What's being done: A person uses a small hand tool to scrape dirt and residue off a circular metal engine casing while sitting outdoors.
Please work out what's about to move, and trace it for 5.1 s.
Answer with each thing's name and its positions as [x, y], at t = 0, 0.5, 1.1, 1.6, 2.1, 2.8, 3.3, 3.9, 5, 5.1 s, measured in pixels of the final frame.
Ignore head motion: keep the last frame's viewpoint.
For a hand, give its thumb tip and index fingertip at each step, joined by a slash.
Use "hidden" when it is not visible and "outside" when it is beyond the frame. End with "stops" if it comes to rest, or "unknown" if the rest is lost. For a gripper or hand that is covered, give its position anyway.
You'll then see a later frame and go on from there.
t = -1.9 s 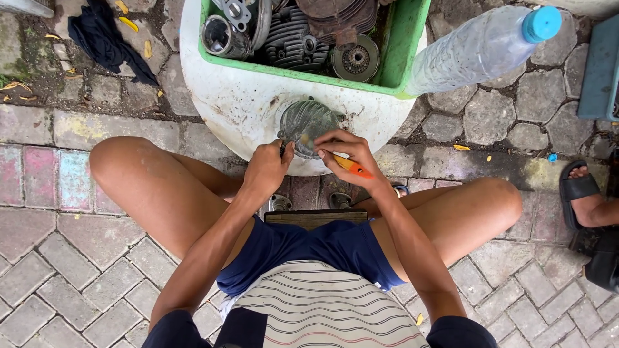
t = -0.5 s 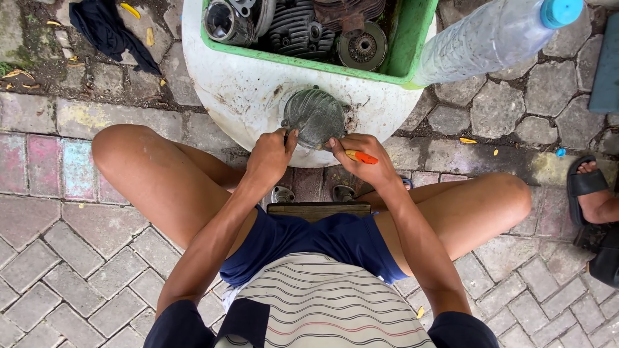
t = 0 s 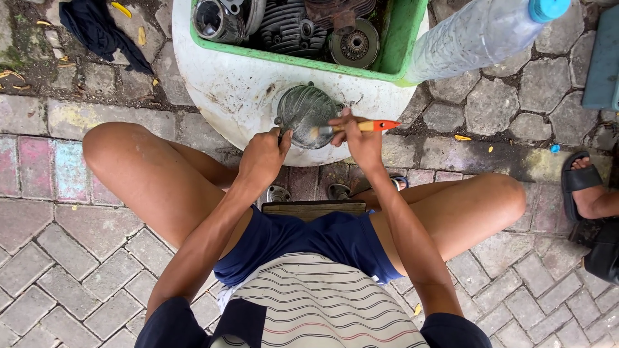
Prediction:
small brush with orange-tipped handle: [358, 127] [352, 127] [352, 128] [358, 128] [356, 127] [352, 124] [350, 117] [342, 131] [350, 108] [342, 109]
thin dark metal scraper tool: [280, 137] [284, 139] [282, 140] [283, 139] [285, 141] [287, 142] [287, 142] [290, 144] stops
left hand: [288, 134]/[278, 131] [292, 137]/[281, 132] [291, 137]/[280, 133] [291, 137]/[280, 132] [293, 140]/[281, 135] [296, 142]/[281, 137] [296, 142]/[281, 136] [299, 146]/[283, 138] stops
right hand: [345, 111]/[329, 122] [339, 112]/[323, 121] [335, 113]/[321, 124] [345, 110]/[328, 119] [344, 110]/[328, 116] [339, 105]/[328, 113] [338, 100]/[327, 101] [321, 111]/[312, 111] [334, 88]/[322, 90] [325, 94]/[312, 103]

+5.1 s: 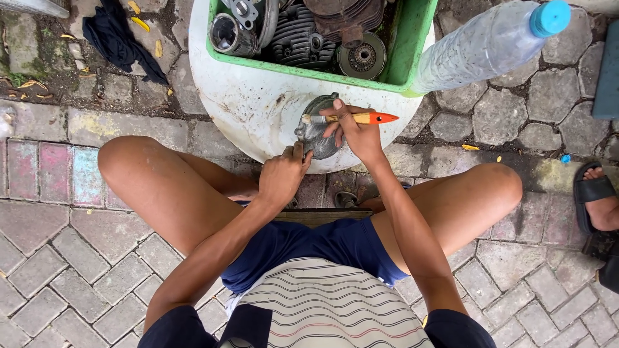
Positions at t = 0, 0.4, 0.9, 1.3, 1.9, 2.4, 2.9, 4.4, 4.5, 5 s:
small brush with orange-tipped handle: [351, 119] [356, 117] [356, 124] [352, 129] [351, 143] [361, 138] [359, 146] [331, 141] [321, 145] [304, 165]
round grey metal engine casing: [323, 127] [322, 127] [318, 126] [317, 126] [316, 127] [317, 128] [314, 126] [309, 124] [311, 121] [313, 121]
thin dark metal scraper tool: [304, 153] [302, 152] [297, 152] [293, 150] [291, 149] [288, 148] [281, 144] [276, 136] [279, 134] [282, 132]
left hand: [310, 156]/[297, 146] [309, 155]/[296, 146] [306, 152]/[293, 144] [303, 148]/[291, 142] [298, 146]/[288, 143] [295, 144]/[285, 142] [294, 141]/[282, 142] [275, 142]/[269, 132] [284, 144]/[278, 133] [281, 138]/[284, 126]
right hand: [335, 104]/[322, 113] [341, 100]/[334, 106] [340, 110]/[328, 119] [339, 117]/[333, 128] [338, 126]/[343, 142] [349, 122]/[353, 148] [343, 132]/[335, 148] [320, 134]/[309, 126] [315, 148]/[306, 141] [298, 165]/[290, 159]

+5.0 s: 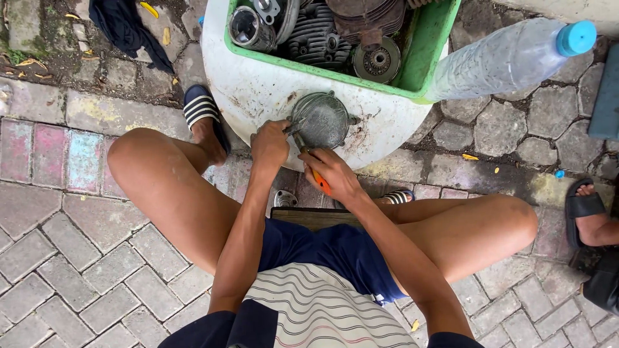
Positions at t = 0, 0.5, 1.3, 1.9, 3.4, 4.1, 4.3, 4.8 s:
small brush with orange-tipped handle: [312, 166] [312, 161] [320, 148] [313, 160] [377, 120] [379, 129] [375, 144] [377, 155]
thin dark metal scraper tool: [288, 130] [283, 135] [282, 135] [285, 134] [270, 143] stops
left hand: [287, 137]/[291, 125] [284, 141]/[288, 131] [282, 141]/[285, 132] [283, 141]/[287, 130] [319, 156]/[291, 115] stops
right hand: [306, 165]/[299, 159] [304, 157]/[297, 151] [314, 140]/[305, 132] [305, 159]/[298, 153] [367, 111]/[357, 106] [370, 127]/[356, 122] [369, 141]/[356, 142] [370, 148]/[357, 150]

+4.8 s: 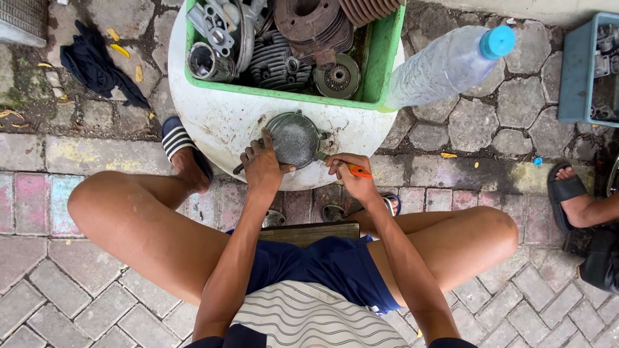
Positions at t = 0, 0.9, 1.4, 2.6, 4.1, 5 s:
small brush with orange-tipped handle: [345, 166] [329, 161] [316, 159] [322, 152] [318, 160] [335, 182]
round grey metal engine casing: [293, 139] [291, 140] [292, 141] [303, 143] stops
thin dark metal scraper tool: [245, 165] [242, 167] hidden [280, 156] [278, 165] [275, 165]
left hand: [298, 170]/[264, 132] [293, 167]/[261, 135] [277, 153]/[264, 140] [285, 161]/[276, 149] [279, 165]/[273, 187] [285, 162]/[276, 190]
right hand: [338, 160]/[326, 164] [324, 154]/[312, 150] [307, 152]/[295, 145] [315, 150]/[305, 144] [310, 154]/[300, 149] [321, 170]/[313, 171]

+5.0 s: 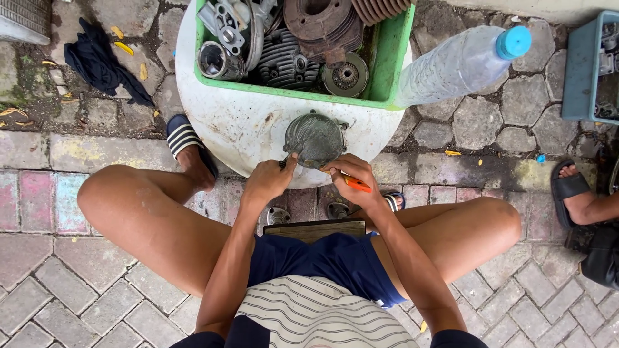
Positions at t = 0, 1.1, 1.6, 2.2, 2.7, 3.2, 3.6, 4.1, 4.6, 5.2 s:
small brush with orange-tipped handle: [345, 180] [343, 152] [345, 146] [329, 147] [324, 133] [331, 126] [336, 136] [331, 153] [330, 159] [351, 139]
left hand: [293, 159]/[285, 187] [291, 160]/[280, 189] [292, 163]/[280, 190] [292, 162]/[281, 190] [297, 154]/[284, 164] [289, 148]/[284, 165] [298, 156]/[283, 152] [298, 164]/[289, 154] stops
right hand: [332, 168]/[323, 169] [344, 139]/[328, 148] [334, 133]/[325, 134] [315, 138]/[311, 141] [315, 139]/[309, 133] [319, 122]/[306, 114] [323, 134]/[313, 127] [319, 148]/[308, 143] [316, 153]/[304, 151] [331, 131]/[322, 134]

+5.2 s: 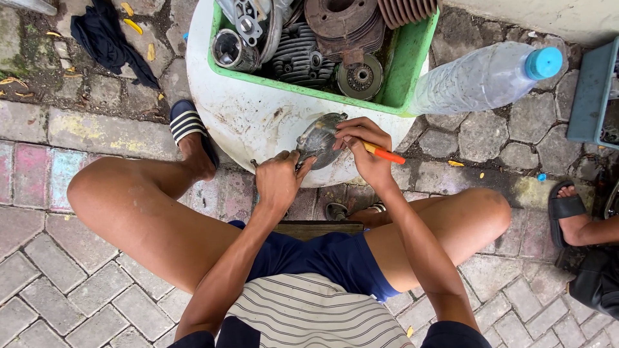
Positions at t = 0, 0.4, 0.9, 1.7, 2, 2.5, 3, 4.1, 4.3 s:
small brush with orange-tipped handle: [366, 146] [364, 145] [349, 163] [348, 162] [351, 160] [347, 163] [341, 160] [329, 157] [334, 166]
round grey metal engine casing: [322, 141] [322, 140] [322, 141] [318, 140] [317, 140] [315, 142] [309, 147] [320, 147] [320, 147]
thin dark metal scraper tool: [299, 162] [299, 163] [298, 164] [294, 163] [294, 162] [291, 160] [281, 161] [299, 170] [300, 171]
left hand: [311, 163]/[298, 158] [309, 165]/[299, 157] [311, 163]/[297, 159] [304, 166]/[296, 157] [304, 166]/[296, 156] [303, 158]/[292, 161] [289, 155]/[284, 162] [304, 166]/[302, 179] [303, 166]/[301, 180]
right hand: [345, 136]/[336, 138] [344, 135]/[335, 137] [329, 156]/[319, 158] [332, 152]/[320, 148] [334, 154]/[322, 150] [332, 156]/[320, 156] [325, 154]/[316, 156] [320, 152]/[309, 150] [325, 164]/[313, 165]

